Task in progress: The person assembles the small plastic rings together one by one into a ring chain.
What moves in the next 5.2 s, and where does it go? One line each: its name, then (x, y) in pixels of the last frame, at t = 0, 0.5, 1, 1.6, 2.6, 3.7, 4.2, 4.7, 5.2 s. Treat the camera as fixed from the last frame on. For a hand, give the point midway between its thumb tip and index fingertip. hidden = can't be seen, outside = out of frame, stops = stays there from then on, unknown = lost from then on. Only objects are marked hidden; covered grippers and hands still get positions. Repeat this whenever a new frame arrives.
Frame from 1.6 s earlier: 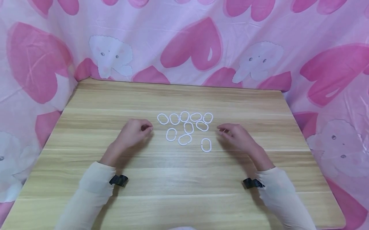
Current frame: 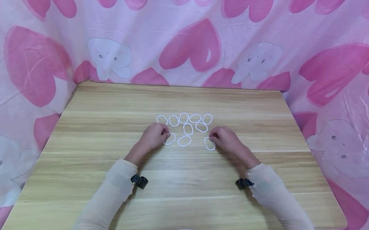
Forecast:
white plastic ring: (170, 139) (169, 139) (169, 137) (171, 137) (179, 135) (181, 138) (182, 134) (179, 137) (175, 141)
white plastic ring: (209, 144) (211, 143) (210, 140) (208, 137) (194, 133) (188, 131) (183, 129) (180, 128) (180, 128)
left hand: (169, 135) (168, 136) (169, 132) (171, 131) (175, 134) (178, 137) (180, 135) stops
right hand: (211, 139) (213, 137) (212, 134) (209, 132) (196, 128) (192, 126) (187, 125) stops

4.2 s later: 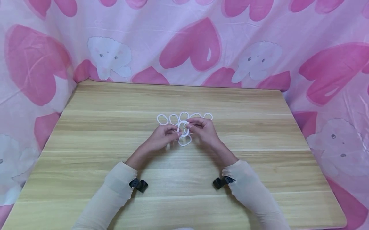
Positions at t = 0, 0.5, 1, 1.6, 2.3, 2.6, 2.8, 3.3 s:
white plastic ring: (183, 133) (180, 136) (176, 140) (169, 142) (162, 144) (158, 145) (155, 145) (147, 142)
white plastic ring: (183, 128) (180, 127) (180, 127) (177, 131) (172, 134) (169, 136) (165, 136) (159, 133)
left hand: (181, 134) (180, 131) (180, 131) (175, 134) (171, 136) (167, 138) (164, 138) (157, 135)
right hand: (188, 124) (186, 123) (185, 123) (182, 127) (176, 132) (175, 131) (178, 126) (175, 119)

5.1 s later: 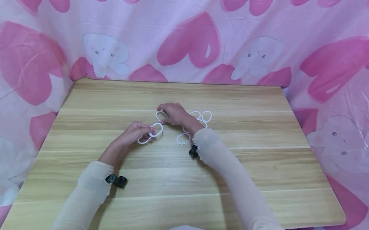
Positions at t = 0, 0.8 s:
right hand: (158, 117) (159, 107)

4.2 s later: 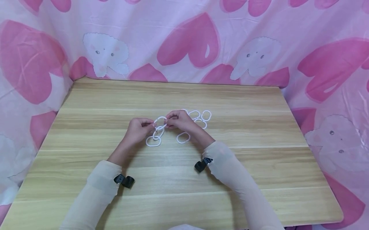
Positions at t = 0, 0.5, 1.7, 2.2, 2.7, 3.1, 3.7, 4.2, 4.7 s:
white plastic ring: hidden (174, 118) (173, 118) (173, 118) (177, 121) (175, 118) (172, 114) (166, 112) (164, 114)
right hand: (164, 121) (172, 112) (171, 119) (170, 120) (170, 118) (171, 113) (173, 110) (171, 110) (165, 112)

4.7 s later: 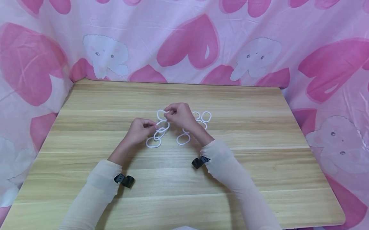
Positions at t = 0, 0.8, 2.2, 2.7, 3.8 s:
left hand: (157, 127) (156, 127) (162, 116) (164, 118) (164, 119)
right hand: (164, 113) (166, 116) (168, 113) (168, 114) (179, 107)

